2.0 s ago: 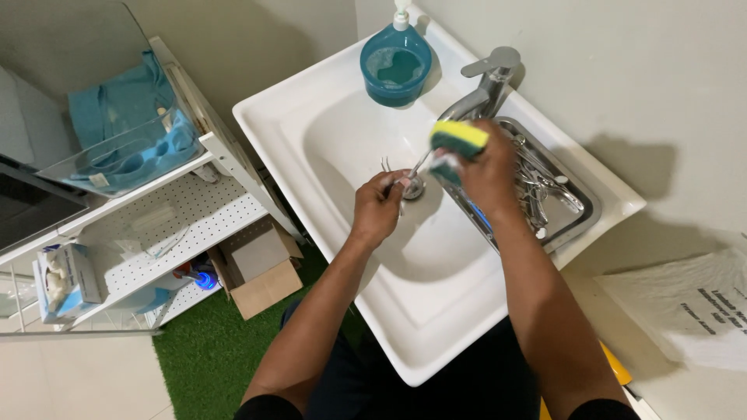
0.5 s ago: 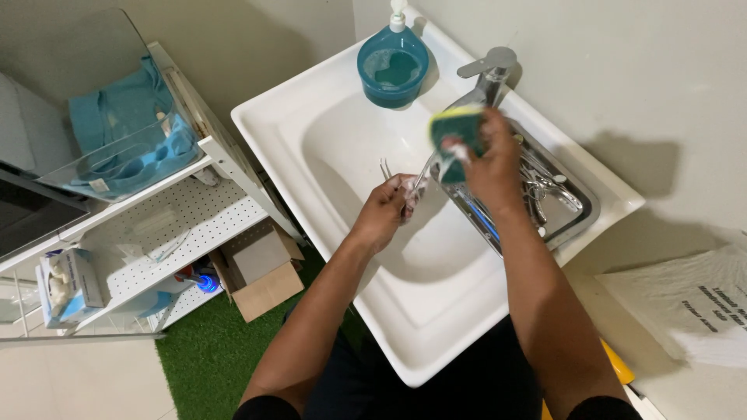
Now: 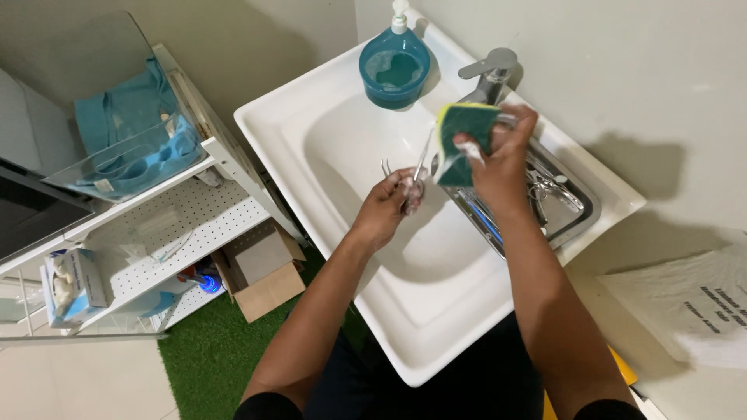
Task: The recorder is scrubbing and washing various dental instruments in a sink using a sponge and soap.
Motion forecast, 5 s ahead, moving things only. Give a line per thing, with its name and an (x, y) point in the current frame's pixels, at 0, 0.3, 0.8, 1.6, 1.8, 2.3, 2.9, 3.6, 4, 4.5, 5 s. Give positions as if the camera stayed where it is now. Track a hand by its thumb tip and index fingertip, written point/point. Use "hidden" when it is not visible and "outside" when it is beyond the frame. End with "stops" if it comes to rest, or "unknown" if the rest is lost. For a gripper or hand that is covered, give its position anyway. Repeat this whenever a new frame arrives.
yellow and green sponge: (463, 138) (429, 144) (425, 148) (431, 168) (411, 197) (416, 201) (421, 202) (404, 199) (400, 177) (422, 148) (434, 130)
thin metal dental probe: (419, 167) (406, 182) (397, 169) (383, 149) (378, 151) (377, 154) (377, 156) (376, 163) (387, 161) (403, 150) (412, 162)
left hand: (409, 181)/(424, 175) (408, 174)/(418, 157) (418, 162)/(421, 147) (380, 139)/(388, 134) (375, 143)/(381, 136) (375, 143)/(380, 141) (371, 150)/(375, 145) (377, 147)/(372, 151) (383, 160)/(386, 152) (398, 174)/(399, 158) (405, 183)/(407, 171)
right hand: (454, 133)/(492, 106) (417, 151)/(449, 120) (413, 169)/(433, 131) (441, 192)/(429, 152) (422, 212)/(406, 179) (430, 215)/(412, 187) (439, 220)/(415, 200) (425, 219)/(401, 199) (411, 194)/(398, 161) (428, 173)/(414, 143) (442, 156)/(422, 131)

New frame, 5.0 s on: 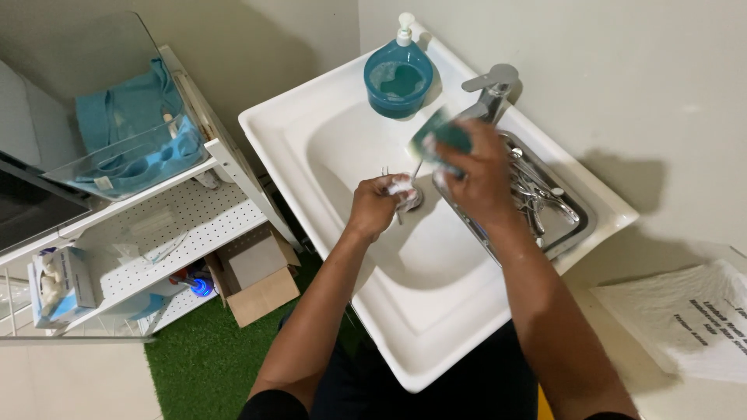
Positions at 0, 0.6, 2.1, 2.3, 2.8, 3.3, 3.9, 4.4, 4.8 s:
yellow and green sponge: (440, 141) (403, 182) (522, 149) (554, 152) (565, 160) (597, 148) (453, 165) (446, 165) (460, 124)
thin metal dental probe: (416, 171) (404, 149) hidden hidden hidden hidden hidden hidden hidden
metal dental tweezers: hidden hidden hidden hidden hidden hidden (430, 143) (415, 159) (423, 175)
left hand: (409, 193)/(411, 181) (397, 184)/(401, 169) (431, 173)/(432, 167) (454, 181)/(468, 169) (500, 197)/(510, 191) (501, 176)/(510, 169) (444, 196)/(453, 176) (414, 188)/(422, 188) (403, 213)/(418, 205)
right hand: (447, 167)/(428, 143) (424, 196)/(405, 165) (526, 159)/(544, 125) (561, 156)/(569, 127) (575, 167)/(580, 137) (606, 147)/(613, 121) (449, 180)/(461, 146) (444, 187)/(443, 151) (456, 160)/(436, 143)

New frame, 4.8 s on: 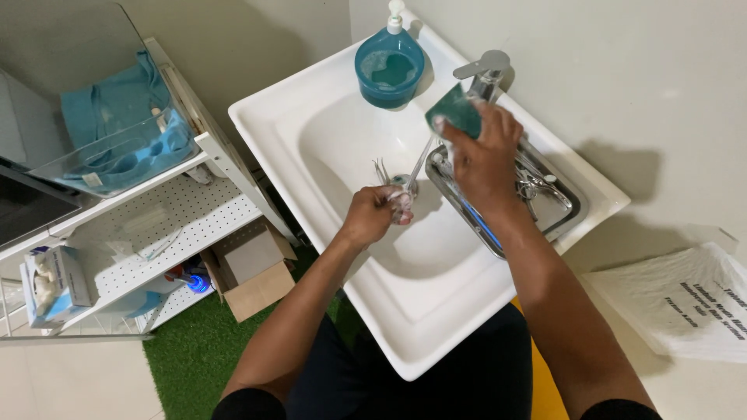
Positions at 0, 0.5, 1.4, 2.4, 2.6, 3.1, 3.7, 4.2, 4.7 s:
yellow and green sponge: (454, 113) (444, 128) (468, 98) (468, 101) (424, 161) (470, 135) (444, 155) (453, 158) (452, 156)
left hand: (399, 204)/(413, 196) (399, 204)/(409, 192) (402, 202)/(411, 195) (398, 203)/(410, 190) (399, 196)/(408, 184) (399, 199)/(413, 185) (408, 194)/(410, 175) (399, 190)/(412, 196) (396, 193)/(407, 180)
right hand: (450, 150)/(431, 133) (446, 162)/(428, 143) (463, 132)/(450, 115) (464, 135)/(452, 120) (441, 175)/(421, 165) (483, 132)/(471, 117) (449, 148)/(434, 138) (439, 164)/(447, 124) (467, 150)/(446, 140)

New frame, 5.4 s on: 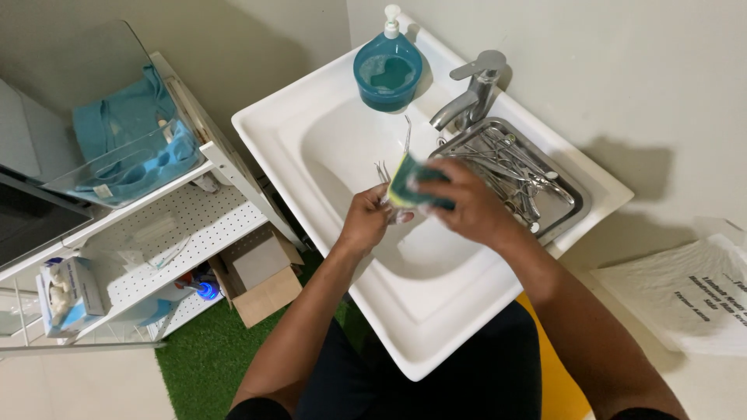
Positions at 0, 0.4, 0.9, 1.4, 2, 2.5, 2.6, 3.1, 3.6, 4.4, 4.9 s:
yellow and green sponge: (418, 186) (445, 120) (453, 104) (445, 145) (423, 170) (434, 165) (435, 161) (416, 164) (435, 157) (423, 179) (440, 164)
metal dental tweezers: (406, 147) (416, 165) (418, 160) (419, 166) (387, 163) (387, 160) (389, 158) (396, 152) (388, 153) (399, 159) (409, 161)
left hand: (400, 203)/(409, 185) (396, 211)/(410, 189) (393, 210)/(406, 189) (402, 205)/(411, 189) (392, 188)/(397, 179) (387, 180)/(391, 168) (386, 183)/(386, 165) (389, 183)/(391, 166) (384, 181)/(382, 163) (390, 185)/(391, 171) (391, 189)/(400, 173)
right hand: (428, 206)/(419, 179) (447, 157)/(438, 137) (450, 139)/(442, 120) (437, 150)/(464, 115) (413, 182)/(430, 138) (426, 179)/(442, 138) (428, 178)/(439, 139) (423, 193)/(410, 167) (427, 183)/(432, 140) (424, 172)/(431, 145) (431, 159)/(429, 143)

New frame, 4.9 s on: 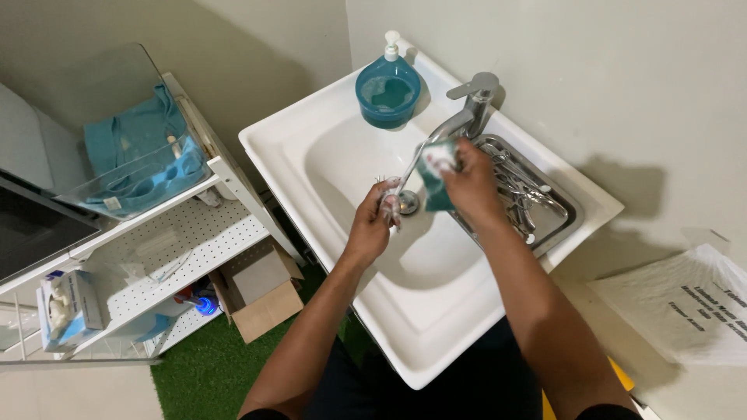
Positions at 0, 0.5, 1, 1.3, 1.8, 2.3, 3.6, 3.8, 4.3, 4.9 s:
yellow and green sponge: (438, 174) (416, 205) (425, 208) (441, 182) (463, 158) (420, 201) (421, 191) (455, 157) (457, 165) (416, 180)
metal dental tweezers: (409, 171) (402, 165) (406, 168) (413, 175) (410, 176) (391, 171) (396, 186) (412, 183) (402, 176) (398, 202)
left hand: (392, 198)/(400, 183) (385, 196)/(391, 184) (394, 199)/(400, 189) (397, 205)/(404, 190) (397, 202)/(406, 194) (394, 201)/(400, 191) (385, 212)/(392, 190) (382, 212)/(391, 189) (385, 202)/(388, 186) (389, 212)/(400, 199)
right hand: (430, 170)/(427, 155) (412, 200)/(409, 182) (418, 198)/(418, 184) (438, 175)/(436, 163) (462, 155)/(466, 139) (412, 205)/(415, 177) (423, 185)/(431, 156) (444, 168)/(458, 140) (446, 165)/(459, 149) (419, 189)/(416, 157)

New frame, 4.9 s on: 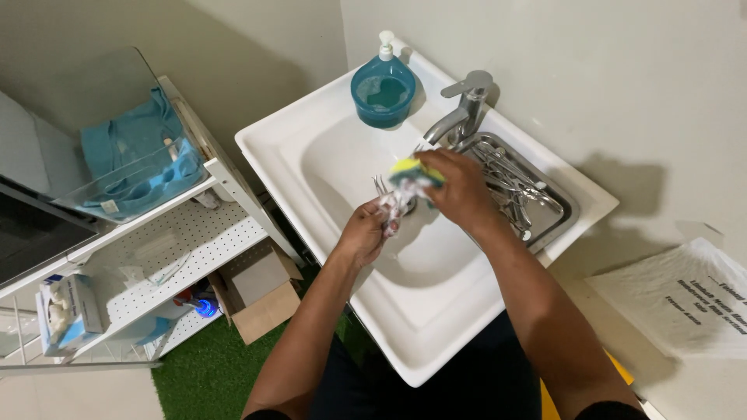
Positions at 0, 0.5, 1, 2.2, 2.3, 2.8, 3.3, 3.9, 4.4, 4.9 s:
yellow and green sponge: (416, 175) (455, 155) (459, 165) (437, 174) (437, 173) (464, 175) (505, 163) (466, 166) (413, 190) (419, 191)
metal dental tweezers: (399, 198) (387, 180) (382, 197) hidden hidden hidden hidden hidden hidden hidden
ring-handled metal scissors: hidden hidden hidden hidden hidden hidden (431, 145) (391, 165) (390, 181) (398, 201)
left hand: (390, 208)/(401, 195) (387, 197)/(392, 191) (383, 231)/(375, 219) (444, 155)/(459, 155) (456, 158)/(465, 157) (477, 147)/(485, 142) (428, 148)/(429, 131) (396, 172)/(395, 153) (400, 203)/(414, 195) (395, 208)/(405, 203)
right hand: (419, 184)/(416, 152) (452, 161)/(470, 142) (457, 169)/(475, 152) (442, 180)/(455, 163) (441, 179)/(454, 162) (457, 176)/(482, 165) (499, 168)/(539, 159) (465, 161)/(491, 145) (416, 190)/(421, 156) (426, 180)/(423, 154)

